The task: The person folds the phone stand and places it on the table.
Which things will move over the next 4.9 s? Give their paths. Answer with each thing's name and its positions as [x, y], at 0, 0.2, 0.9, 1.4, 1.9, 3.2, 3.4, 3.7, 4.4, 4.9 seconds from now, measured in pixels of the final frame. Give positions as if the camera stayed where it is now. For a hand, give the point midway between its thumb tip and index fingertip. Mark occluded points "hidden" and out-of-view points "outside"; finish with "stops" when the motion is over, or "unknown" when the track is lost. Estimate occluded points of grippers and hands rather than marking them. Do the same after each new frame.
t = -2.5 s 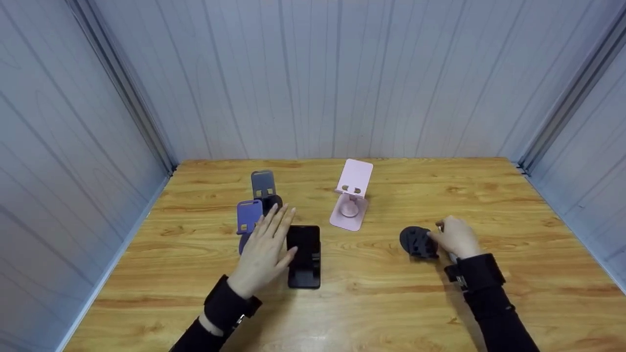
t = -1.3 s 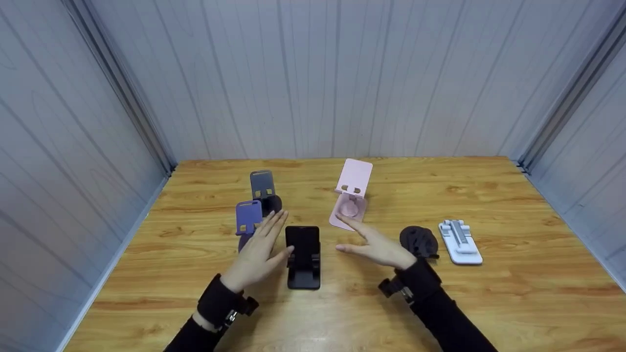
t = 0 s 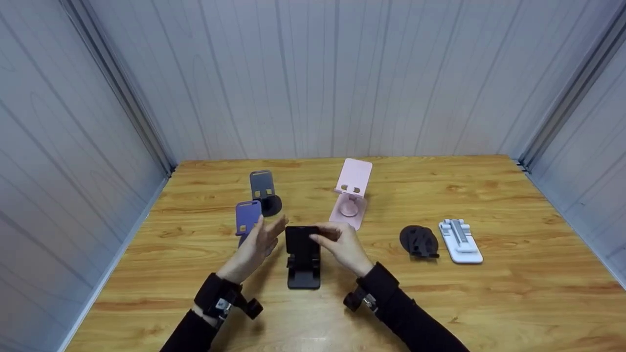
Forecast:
black rectangular folding phone stand: [303, 257] [304, 257] [322, 240] [321, 241] [323, 242] [328, 245] [327, 245] [328, 246] [326, 247] [324, 249]
left hand: [270, 215] [270, 216] [280, 225] [292, 236] [309, 249] [311, 255] [311, 255] [314, 256] [311, 254] [309, 249]
right hand: [308, 230] [309, 230] [329, 212] [329, 212] [330, 212] [330, 218] [330, 218] [329, 219] [331, 219] [331, 226]

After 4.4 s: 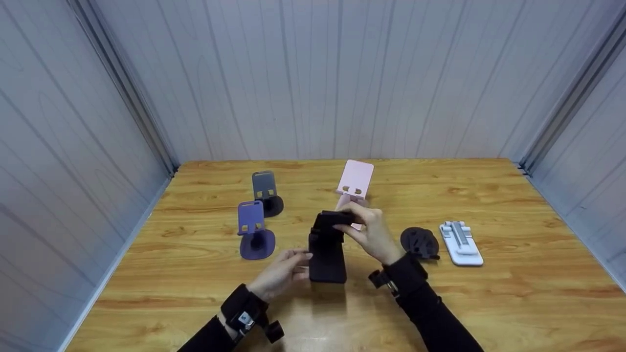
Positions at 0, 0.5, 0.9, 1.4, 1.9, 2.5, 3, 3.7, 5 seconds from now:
black rectangular folding phone stand: [328, 247] [325, 249] [321, 247] [322, 243] [321, 246] [322, 243] [323, 237] [336, 228] [356, 222]
left hand: [312, 254] [310, 249] [306, 247] [305, 239] [312, 244] [311, 249] [310, 239] [316, 231] [325, 233]
right hand: [332, 220] [333, 226] [328, 234] [324, 235] [319, 237] [337, 220] [333, 231] [347, 225] [368, 220]

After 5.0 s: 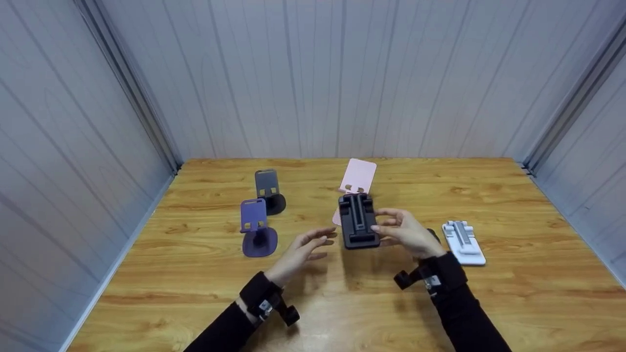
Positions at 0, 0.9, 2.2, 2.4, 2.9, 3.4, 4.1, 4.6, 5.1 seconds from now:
black rectangular folding phone stand: [358, 221] [410, 201] stops
left hand: [327, 231] [327, 237] [328, 241] [329, 242] [328, 242] [326, 237] [305, 213] [279, 207] [245, 204]
right hand: [371, 219] [425, 202] [424, 198] [425, 199] [424, 201] [420, 191] [400, 187] [389, 205] [381, 217]

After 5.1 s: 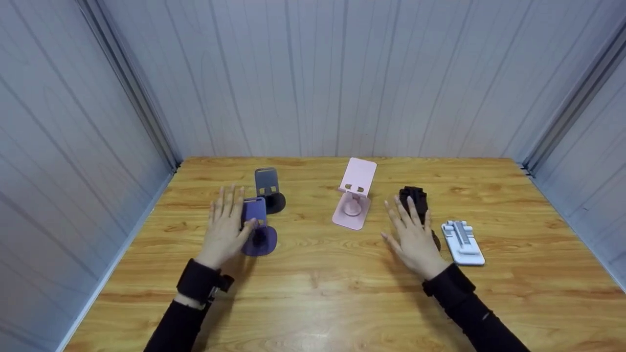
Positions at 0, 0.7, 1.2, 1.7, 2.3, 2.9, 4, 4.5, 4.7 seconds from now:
purple folding phone stand: [257, 227] [257, 227] [257, 227] [257, 227] [257, 226] [290, 222] [351, 220] stops
left hand: [245, 202] [231, 205] [238, 209] [239, 213] [244, 213] [279, 206] [334, 207] [338, 206] [339, 209]

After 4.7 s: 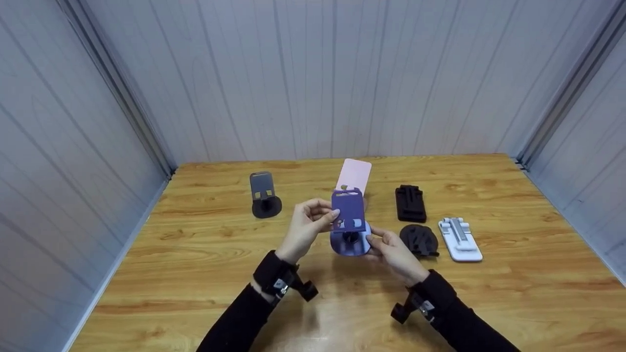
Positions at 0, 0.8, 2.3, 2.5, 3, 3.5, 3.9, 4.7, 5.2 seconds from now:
purple folding phone stand: [349, 223] [348, 230] [349, 231] [349, 232] [352, 231] [355, 232] [358, 234] [362, 226] [361, 233]
left hand: [335, 211] [336, 217] [334, 220] [334, 223] [335, 224] [336, 230] [340, 235] [344, 223] [348, 228]
right hand: [360, 229] [358, 236] [361, 235] [360, 235] [364, 230] [371, 222] [374, 221] [374, 220] [371, 227]

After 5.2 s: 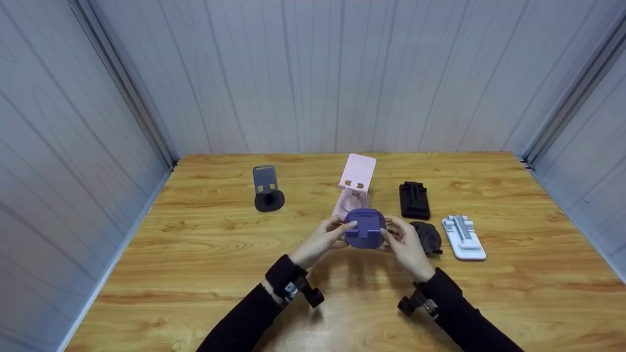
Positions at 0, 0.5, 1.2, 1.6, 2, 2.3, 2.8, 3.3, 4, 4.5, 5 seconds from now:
purple folding phone stand: [365, 229] [363, 230] [360, 233] [359, 234] [360, 235] [360, 236] [360, 237] [360, 237] [371, 229] [419, 200] [447, 189]
left hand: [352, 224] [352, 227] [350, 230] [350, 231] [351, 232] [350, 233] [351, 233] [351, 235] [349, 220] [339, 208] [328, 199]
right hand: [375, 224] [372, 224] [365, 232] [364, 234] [363, 235] [363, 234] [365, 232] [366, 233] [378, 225] [424, 196] [455, 183]

